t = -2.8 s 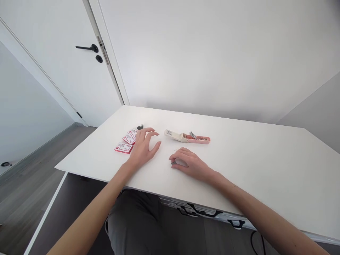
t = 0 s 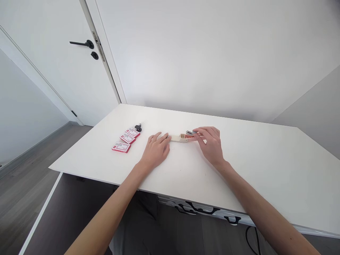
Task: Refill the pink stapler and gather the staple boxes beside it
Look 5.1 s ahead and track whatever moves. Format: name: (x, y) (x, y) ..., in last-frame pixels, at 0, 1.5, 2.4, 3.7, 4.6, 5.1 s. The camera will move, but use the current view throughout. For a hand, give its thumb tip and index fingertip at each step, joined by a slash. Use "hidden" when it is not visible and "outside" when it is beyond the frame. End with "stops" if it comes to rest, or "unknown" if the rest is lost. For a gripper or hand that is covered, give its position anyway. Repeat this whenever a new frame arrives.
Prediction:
pink and cream stapler: (186, 138) (187, 140) (190, 141) (189, 139) (197, 146) (203, 155)
red and white staple box: (121, 147) (121, 147) (121, 147) (121, 147) (117, 149) (169, 162)
left hand: (168, 145)/(173, 138) (168, 145)/(172, 141) (171, 151)/(178, 145) (167, 148)/(171, 143) (124, 153)/(111, 142) (170, 171)/(165, 151)
right hand: (196, 134)/(192, 133) (200, 131)/(197, 131) (193, 134)/(192, 128) (187, 142)/(187, 132) (196, 151)/(200, 136) (204, 177)/(213, 152)

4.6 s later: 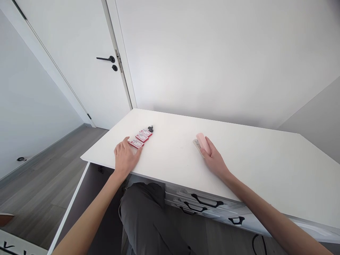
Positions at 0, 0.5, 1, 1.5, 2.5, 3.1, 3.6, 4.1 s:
pink and cream stapler: (202, 145) (208, 152) stops
red and white staple box: (135, 143) (179, 153) (199, 153) (202, 155) stops
red and white staple box: (142, 137) (142, 137) (142, 137) (142, 137) (153, 136) (190, 150) (200, 148) (199, 150)
red and white staple box: (146, 132) (146, 132) (146, 132) (146, 132) (161, 135) (198, 151) (200, 155) (199, 157)
left hand: (140, 147)/(130, 138) (179, 162)/(175, 146) (199, 162)/(195, 142) (192, 154)/(190, 138) (162, 141)/(155, 128) (198, 158)/(198, 138) (210, 159)/(210, 134) (189, 146)/(188, 138)
right hand: (201, 148)/(205, 136) (208, 170)/(217, 149) (212, 171)/(213, 154) (212, 171)/(211, 154) (215, 168)/(216, 153) (215, 168)/(215, 153) stops

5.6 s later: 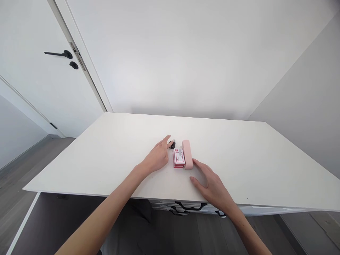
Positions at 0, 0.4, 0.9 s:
left hand: (165, 155)/(171, 136) (173, 155)/(178, 140) (167, 155)/(171, 138)

